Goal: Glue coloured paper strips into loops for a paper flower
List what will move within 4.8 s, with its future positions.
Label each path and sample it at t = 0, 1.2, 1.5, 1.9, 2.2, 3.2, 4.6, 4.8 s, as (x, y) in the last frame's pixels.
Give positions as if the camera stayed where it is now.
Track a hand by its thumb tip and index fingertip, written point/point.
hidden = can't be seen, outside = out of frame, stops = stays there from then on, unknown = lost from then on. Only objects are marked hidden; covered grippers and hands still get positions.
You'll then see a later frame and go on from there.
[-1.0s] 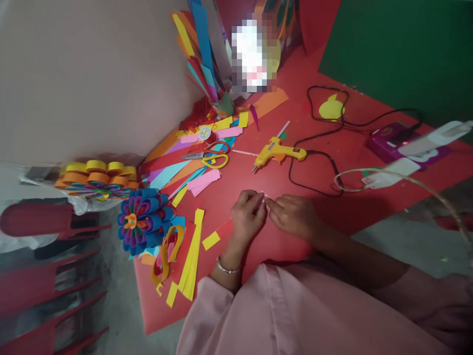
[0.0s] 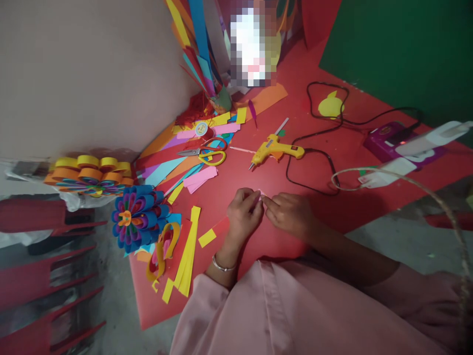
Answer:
right hand: (268, 204)/(263, 198) (268, 205)/(262, 199) (272, 201)/(262, 195) (264, 196)/(260, 196) (262, 194)/(265, 198) (265, 193)/(268, 196) (268, 191)/(277, 201) (268, 189)/(265, 188)

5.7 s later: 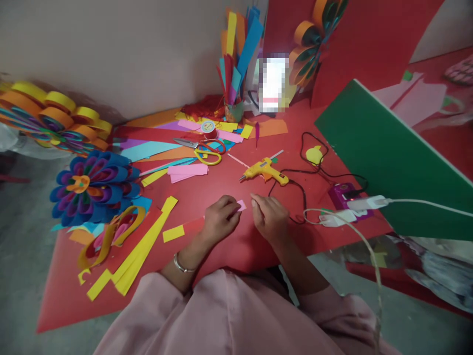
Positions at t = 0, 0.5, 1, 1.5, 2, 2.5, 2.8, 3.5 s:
pink paper strip: (239, 206) (227, 211) (223, 211) (223, 211) (223, 211) (230, 206) (231, 203) (237, 202)
left hand: (239, 211)/(242, 209) (224, 214)/(223, 207) (209, 225)/(204, 215) (208, 222)/(205, 217) (206, 222)/(206, 216) (225, 206)/(229, 202) (227, 201)/(222, 182) (234, 209)/(236, 191)
right hand: (255, 203)/(249, 195) (255, 206)/(247, 200) (240, 221)/(232, 213) (239, 221)/(230, 214) (240, 216)/(234, 214) (239, 215)/(240, 219) (243, 212)/(240, 199) (253, 214)/(255, 182)

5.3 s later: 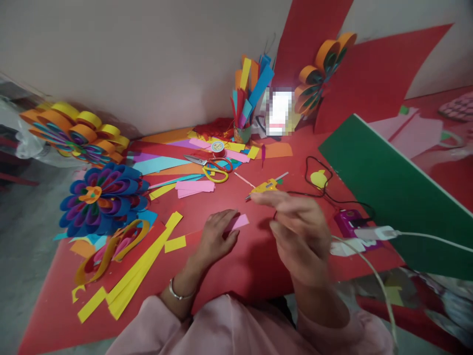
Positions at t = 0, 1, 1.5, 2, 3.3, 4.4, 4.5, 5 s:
pink paper strip: (237, 223) (231, 228) (231, 228) (231, 228) (231, 228) (229, 223) (230, 225) (225, 224)
left hand: (237, 228)/(238, 211) (199, 188)/(201, 185) (225, 209)/(227, 206) (243, 199)/(242, 199) (250, 192)/(248, 196) (218, 234)/(214, 226) (217, 233)/(215, 227) (197, 228)/(197, 221)
right hand: (274, 223)/(274, 210) (267, 187)/(265, 188) (260, 192)/(261, 195) (264, 200)/(251, 189) (269, 205)/(249, 189) (241, 224)/(236, 213) (239, 226)/(234, 214) (239, 224)/(235, 217)

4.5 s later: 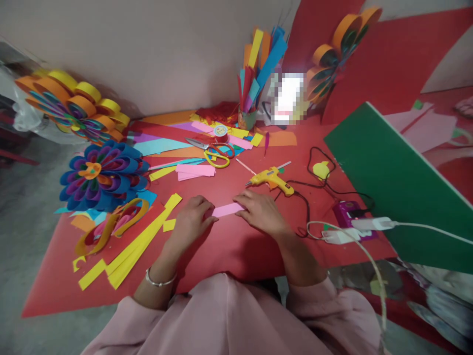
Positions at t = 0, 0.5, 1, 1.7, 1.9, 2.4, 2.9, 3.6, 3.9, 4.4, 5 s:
pink paper strip: (228, 209) (224, 207) (220, 210) (221, 207) (229, 208) (232, 200) (234, 202) (230, 196) (225, 199) stops
left hand: (216, 217)/(213, 211) (196, 209)/(196, 203) (192, 207)/(190, 201) (218, 215)/(215, 199) (227, 209)/(226, 198) (230, 206)/(230, 196) (232, 207)/(231, 196) (233, 199)/(233, 188) (233, 202)/(228, 194) stops
right hand: (238, 211)/(233, 199) (237, 209)/(234, 203) (236, 209)/(232, 204) (236, 210)/(232, 207) (235, 211)/(233, 207) (255, 186)/(252, 184) (250, 203)/(244, 201) (245, 208)/(237, 203) (244, 208)/(234, 203) (262, 183)/(278, 174) (267, 185)/(276, 177)

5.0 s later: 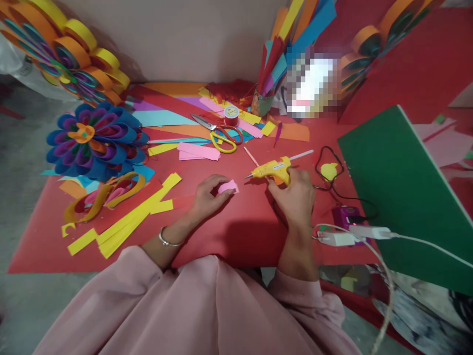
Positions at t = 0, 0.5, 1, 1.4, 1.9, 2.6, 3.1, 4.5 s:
yellow hot glue gun: (275, 170) (262, 175) (260, 175) (260, 177) (259, 174) (258, 172) (258, 170) (268, 167)
right hand: (273, 179)/(284, 172) (264, 184)/(270, 177) (266, 185)/(268, 174) (267, 185)/(268, 173) (266, 183)/(268, 171) (266, 182)/(267, 170) (266, 179)/(266, 168) (267, 176)/(278, 166)

